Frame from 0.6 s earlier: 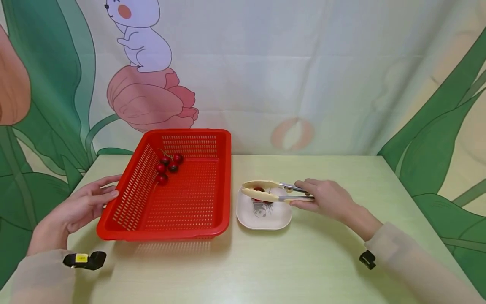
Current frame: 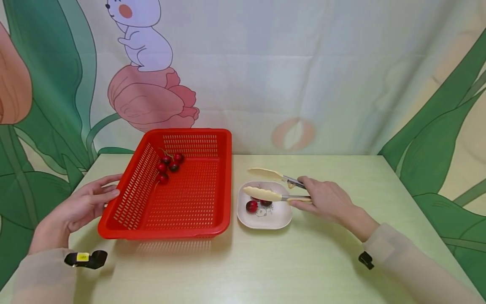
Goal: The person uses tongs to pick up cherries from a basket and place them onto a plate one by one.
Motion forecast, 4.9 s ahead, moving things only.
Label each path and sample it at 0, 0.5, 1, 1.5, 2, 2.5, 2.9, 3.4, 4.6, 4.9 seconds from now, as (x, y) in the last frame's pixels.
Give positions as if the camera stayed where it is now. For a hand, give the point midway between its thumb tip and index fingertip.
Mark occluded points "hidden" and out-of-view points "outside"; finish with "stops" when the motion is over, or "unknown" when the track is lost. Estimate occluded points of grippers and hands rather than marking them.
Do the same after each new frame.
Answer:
metal tongs with cream tips: (283, 188) (278, 177) (270, 159) (248, 155) (233, 151) (216, 153) (206, 159) (204, 160) (198, 160) (196, 162)
right hand: (284, 189) (282, 181) (271, 165) (256, 163) (241, 159) (224, 158) (213, 161) (208, 162) (201, 169) (199, 170)

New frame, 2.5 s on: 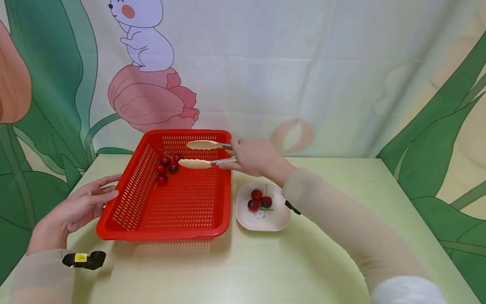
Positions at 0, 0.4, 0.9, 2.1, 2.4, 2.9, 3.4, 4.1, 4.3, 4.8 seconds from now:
metal tongs with cream tips: (216, 155) (206, 160) (204, 161) (197, 161) (196, 163) (194, 164) (193, 165) (193, 164) (193, 162) (192, 157)
red cherry: (178, 159) (178, 159) (178, 159) (178, 159) (178, 159) (178, 159) (175, 164) (171, 161) (170, 159) (168, 154)
right hand: (224, 159) (213, 162) (207, 163) (201, 170) (198, 171) (197, 172) (198, 173) (200, 171) (200, 169) (200, 162)

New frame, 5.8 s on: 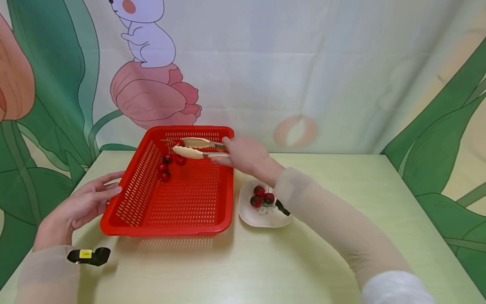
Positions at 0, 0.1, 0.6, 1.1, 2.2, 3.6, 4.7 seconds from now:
metal tongs with cream tips: (208, 149) (210, 149) (221, 148) (226, 148) (254, 156) (292, 191) (280, 174)
red cherry: (180, 144) (182, 144) (191, 141) (195, 141) (222, 146) (257, 187) (251, 202)
dark red cherry: (181, 160) (183, 159) (193, 157) (198, 157) (216, 178) stops
right hand: (216, 156) (219, 156) (231, 156) (237, 158) (264, 166) (293, 193) (283, 178)

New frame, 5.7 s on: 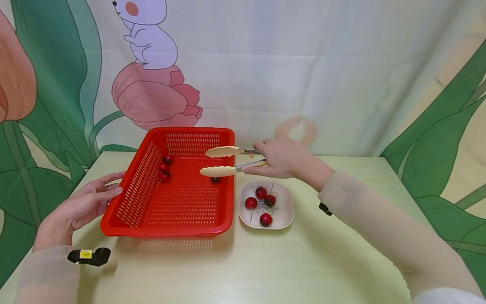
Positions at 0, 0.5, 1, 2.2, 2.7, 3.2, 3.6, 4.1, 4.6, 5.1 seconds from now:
metal tongs with cream tips: (239, 160) (229, 161) (225, 164) (220, 167) (219, 167) (218, 165) (221, 164) (227, 159) (249, 161) (278, 170)
dark red cherry: (216, 179) (216, 179) hidden hidden hidden (206, 174) (199, 170) (200, 160) (220, 158) (246, 165)
right hand: (247, 162) (233, 161) (229, 164) (217, 162) (216, 165) (222, 163) (231, 164) (236, 164) (257, 167) (280, 175)

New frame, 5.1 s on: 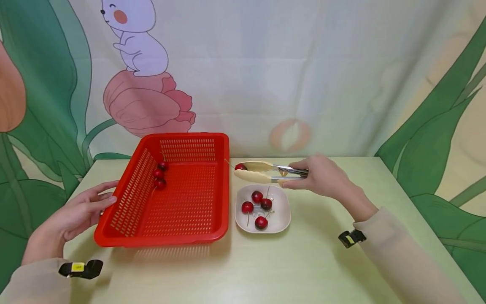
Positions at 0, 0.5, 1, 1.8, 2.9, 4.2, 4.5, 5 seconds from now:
metal tongs with cream tips: (273, 173) (285, 185) (284, 184) (274, 168) (243, 163) (207, 166) (198, 173) (189, 178)
dark red cherry: (241, 169) (255, 180) (258, 209) stops
right hand: (275, 178) (286, 185) (285, 189) (275, 173) (250, 170) (216, 170) (205, 176) (197, 181)

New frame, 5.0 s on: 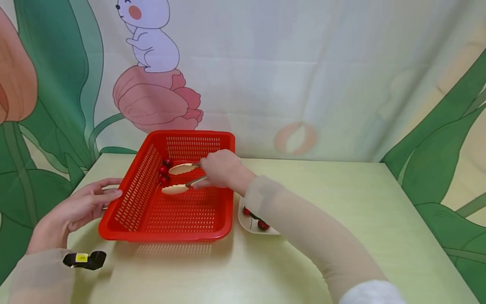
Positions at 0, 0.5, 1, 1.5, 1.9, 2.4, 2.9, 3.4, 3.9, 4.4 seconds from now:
metal tongs with cream tips: (194, 176) (190, 177) (186, 181) (186, 183) (186, 182) (184, 178) (188, 170) (204, 162) (224, 162) (245, 167)
red cherry: (165, 181) (165, 181) (165, 181) (163, 186) (165, 185) (161, 179) (165, 168) (181, 156) (201, 155) (222, 160)
right hand: (202, 179) (197, 180) (194, 183) (194, 183) (196, 183) (195, 178) (201, 171) (216, 166) (235, 169) (256, 174)

